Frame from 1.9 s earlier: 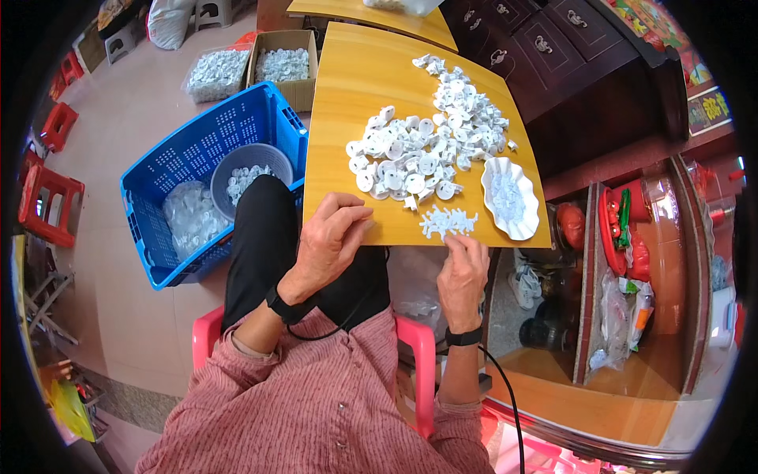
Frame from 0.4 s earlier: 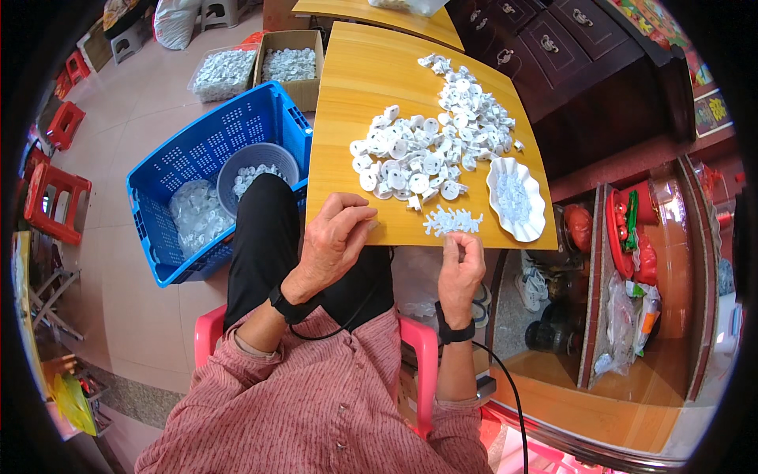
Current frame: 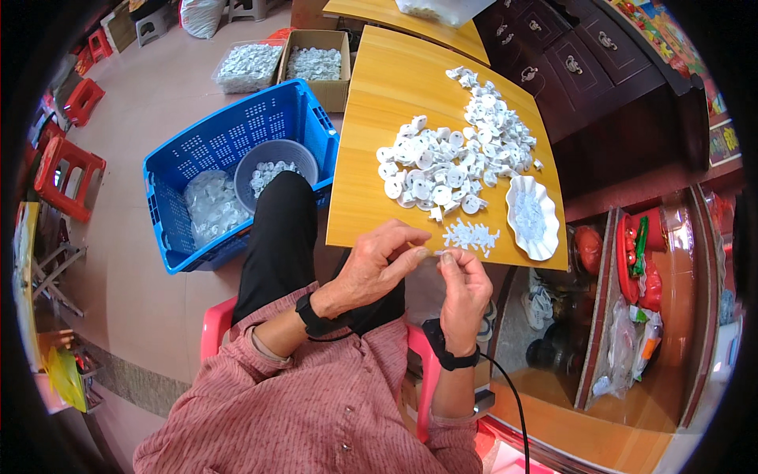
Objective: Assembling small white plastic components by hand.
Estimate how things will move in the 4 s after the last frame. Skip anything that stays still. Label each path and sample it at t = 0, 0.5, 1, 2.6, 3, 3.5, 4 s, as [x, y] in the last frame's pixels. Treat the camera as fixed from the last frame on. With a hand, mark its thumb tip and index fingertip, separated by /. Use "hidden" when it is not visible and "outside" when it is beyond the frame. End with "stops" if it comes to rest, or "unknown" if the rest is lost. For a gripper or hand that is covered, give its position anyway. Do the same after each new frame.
white round plastic component: [393, 188] [393, 188] [393, 188] [420, 242] [423, 247] [429, 256] [423, 250]
left hand: [418, 252]/[422, 242] [420, 247]/[419, 255] [422, 249]/[423, 258] [415, 251]/[426, 226] [417, 258]/[429, 232] [421, 272]/[431, 243] [412, 256]/[427, 235]

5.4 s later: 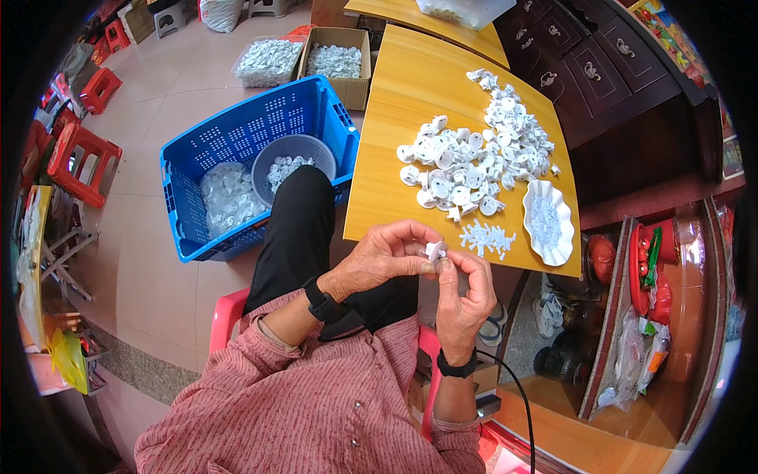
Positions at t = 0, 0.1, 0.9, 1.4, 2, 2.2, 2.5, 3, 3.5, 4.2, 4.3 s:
white round plastic component: [435, 251] [435, 252] [434, 254] [285, 132] hidden hidden hidden hidden hidden hidden hidden
white round plastic component: [455, 214] [455, 214] [455, 214] [455, 214] [455, 214] [426, 228] [412, 232] [414, 232] [415, 234] [426, 250] [426, 250]
small translucent plastic pin: hidden hidden hidden hidden hidden hidden hidden hidden [466, 254] [440, 258] [439, 258]
left hand: [428, 266]/[438, 240] [427, 266]/[438, 242] [427, 267]/[438, 243] [294, 131]/[301, 129] [383, 190]/[387, 179] [426, 234]/[428, 217] [423, 238]/[428, 227] [420, 235]/[427, 227] [407, 227]/[426, 215] [420, 259]/[435, 236] [421, 259]/[436, 236]
right hand: [446, 263]/[451, 257] [446, 262]/[451, 260] [446, 260]/[447, 261] [464, 255]/[464, 254] [460, 227]/[465, 224] [435, 245]/[441, 244] [440, 257]/[443, 253] [461, 263]/[466, 245] [458, 258]/[464, 256] [445, 259]/[450, 260] [444, 259]/[449, 260]

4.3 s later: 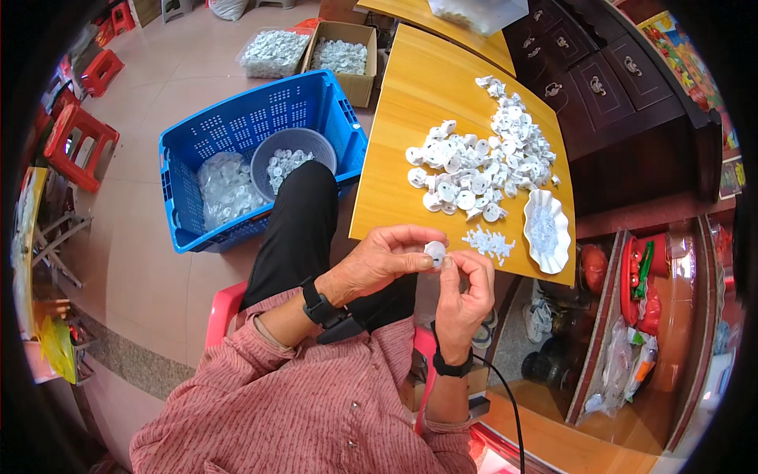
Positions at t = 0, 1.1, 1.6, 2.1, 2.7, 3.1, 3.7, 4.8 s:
white round plastic component: [435, 251] [432, 253] [428, 255] [430, 254] [428, 253] [422, 236] [408, 224] [308, 136]
left hand: [426, 258]/[441, 237] [430, 267]/[442, 242] [429, 271]/[443, 248] [429, 271]/[441, 246] [428, 268]/[440, 244] [422, 243]/[434, 228] [410, 219]/[422, 209] [310, 134]/[309, 126]
right hand: [449, 260]/[454, 261] [442, 260]/[450, 264] [440, 262]/[447, 264] [442, 261]/[447, 267] [441, 258]/[445, 262] [437, 258]/[441, 262] stops

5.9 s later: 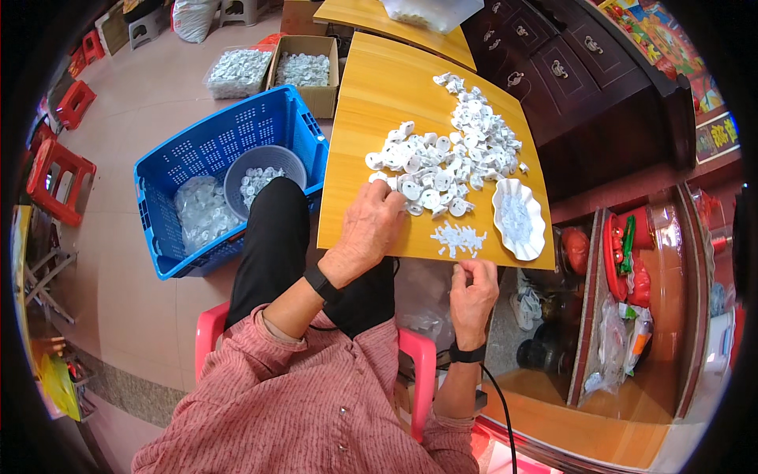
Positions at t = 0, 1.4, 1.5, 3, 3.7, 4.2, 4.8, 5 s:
left hand: [399, 213]/[400, 202] [394, 241]/[404, 223] [394, 242]/[404, 224] [395, 250]/[406, 232] [396, 248]/[405, 233] [394, 244]/[404, 230] [390, 246]/[402, 229] [388, 247]/[401, 229]
right hand: [460, 268]/[465, 265] [414, 251]/[418, 251] [414, 250]/[417, 250] [413, 255]/[418, 254] [414, 251]/[418, 250] [410, 254]/[412, 252] [413, 255]/[418, 255] [413, 255]/[419, 256]

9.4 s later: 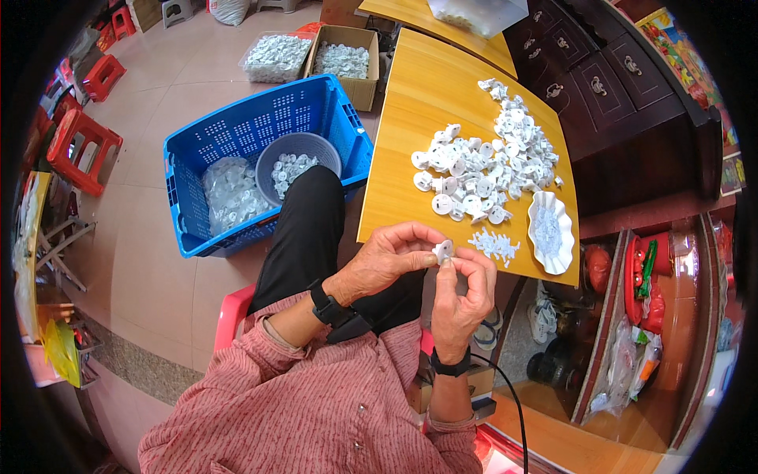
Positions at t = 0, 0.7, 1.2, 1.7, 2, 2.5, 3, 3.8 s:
white round plastic component: [443, 251] [440, 250] [439, 249] [439, 249] [440, 250] [439, 250] [440, 251] [382, 176]
left hand: [432, 258]/[442, 240] [430, 257]/[440, 241] [431, 255]/[440, 240] [431, 256]/[441, 241] [429, 253]/[440, 240] [428, 254]/[440, 239] [431, 257]/[443, 241] [376, 181]/[381, 170]

